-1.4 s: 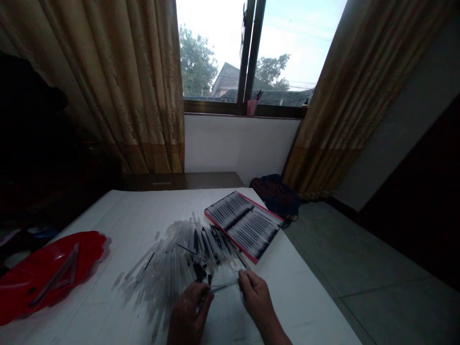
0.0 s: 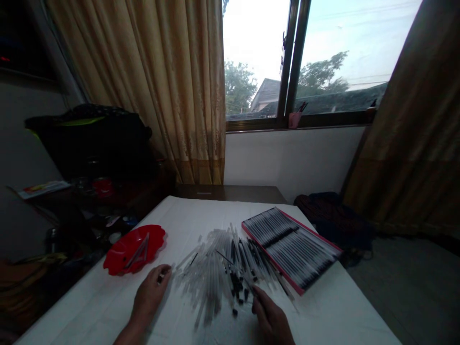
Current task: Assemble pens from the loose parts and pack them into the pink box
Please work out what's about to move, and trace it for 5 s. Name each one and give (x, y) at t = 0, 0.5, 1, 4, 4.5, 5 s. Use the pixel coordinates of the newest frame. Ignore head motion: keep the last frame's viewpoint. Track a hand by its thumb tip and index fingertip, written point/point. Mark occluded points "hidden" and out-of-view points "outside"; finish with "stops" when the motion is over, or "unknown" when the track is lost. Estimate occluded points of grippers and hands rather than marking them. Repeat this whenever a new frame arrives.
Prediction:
clear pen with black end: (251, 288) (245, 296) (239, 298) (318, 242) hidden hidden
left hand: (171, 272)/(172, 270) (174, 262)/(172, 264) (199, 272)/(202, 271) unknown
right hand: (255, 300)/(248, 287) (249, 304)/(243, 295) (244, 308)/(237, 298) (312, 243)/(315, 240) (320, 243)/(315, 242) (263, 296)/(252, 287)

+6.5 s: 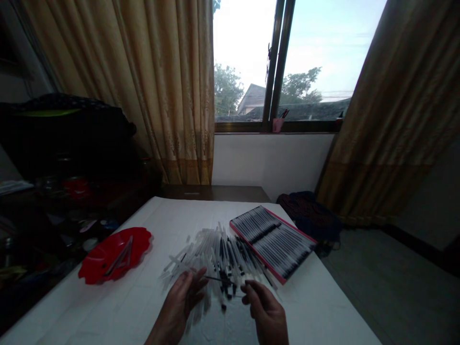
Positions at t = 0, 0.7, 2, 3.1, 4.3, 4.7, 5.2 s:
clear pen barrel: (183, 267) (206, 287) (213, 310) (219, 317) (213, 319) (216, 319) (217, 321)
left hand: (194, 270)/(194, 274) (215, 290)/(216, 288) (210, 319)/(217, 315) (214, 328)/(219, 321) (206, 332)/(211, 320) (209, 332)/(215, 322) (210, 333)/(216, 324)
right hand: (248, 288)/(244, 284) (232, 296)/(228, 290) (232, 308)/(226, 311) (230, 310)/(229, 311) (227, 309)/(225, 308) (230, 314)/(225, 312) (229, 316)/(225, 318)

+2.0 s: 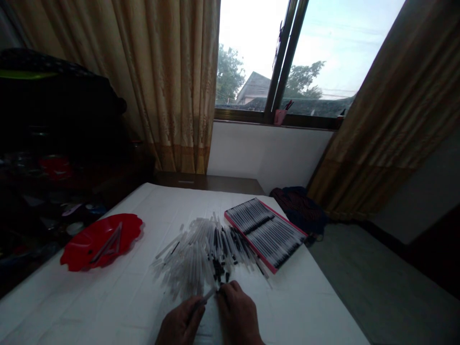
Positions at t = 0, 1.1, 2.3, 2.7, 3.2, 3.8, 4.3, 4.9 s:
clear pen barrel: (206, 297) (212, 305) (206, 306) (209, 307) (210, 308) (220, 312) (221, 308) (222, 308)
small black pen plug: hidden (221, 295) (222, 291) (221, 296) (221, 299) (231, 307) (232, 304) (232, 303)
left hand: (203, 307)/(210, 302) (206, 314)/(211, 308) (199, 318)/(204, 307) (201, 319)/(207, 309) (202, 319)/(208, 310) (210, 320)/(215, 317) (213, 315)/(217, 313) (213, 316)/(217, 312)
right hand: (224, 295)/(218, 297) (223, 298)/(222, 299) (220, 297)/(217, 296) (223, 302)/(218, 300) (222, 304)/(218, 305) (229, 299)/(231, 323) (234, 305)/(232, 311) (234, 307)/(232, 306)

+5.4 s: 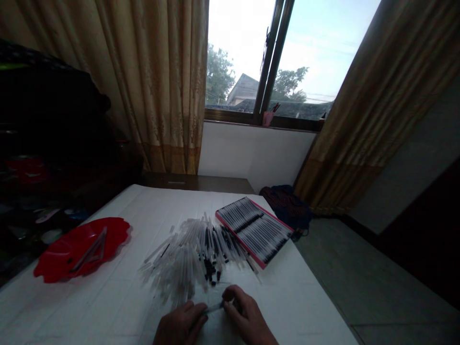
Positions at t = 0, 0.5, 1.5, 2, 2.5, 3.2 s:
clear pen barrel: (213, 308) (212, 307) (207, 312) (219, 287) (213, 300) (205, 305)
left hand: (204, 317)/(208, 313) (204, 316)/(207, 312) (198, 315)/(202, 312) (147, 278)/(145, 276) (168, 295)/(168, 288) (190, 306)/(195, 300)
right hand: (224, 303)/(223, 305) (224, 301)/(221, 306) (216, 315)/(211, 307) (226, 295)/(221, 292) (220, 306)/(213, 301) (218, 313)/(210, 306)

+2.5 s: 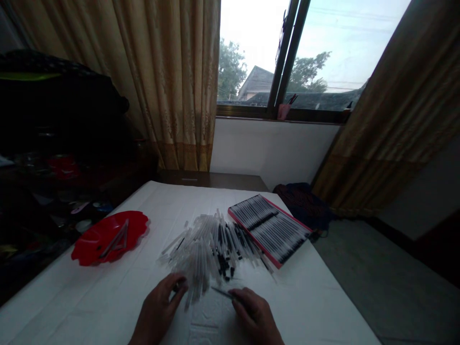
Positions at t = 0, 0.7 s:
left hand: (184, 285)/(184, 279) (205, 298)/(209, 293)

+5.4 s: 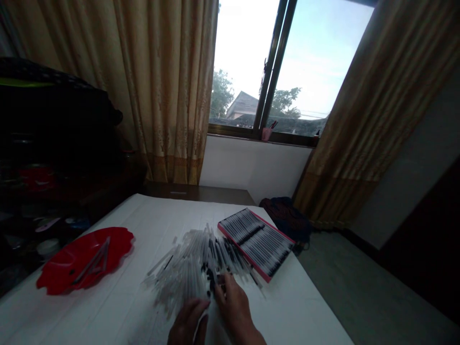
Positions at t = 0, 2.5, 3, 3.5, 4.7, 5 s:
clear pen barrel: hidden (209, 305) (207, 307) (212, 316) (205, 304) (210, 307)
thin black ink refill: hidden (253, 294) (249, 303) (242, 315) hidden hidden
left hand: (202, 318)/(208, 305) (205, 320)/(209, 301) (204, 318)/(208, 300) (207, 321)/(216, 310) (205, 315)/(207, 303) (207, 319)/(210, 306)
right hand: (219, 287)/(216, 287) (275, 309)/(272, 308) unknown

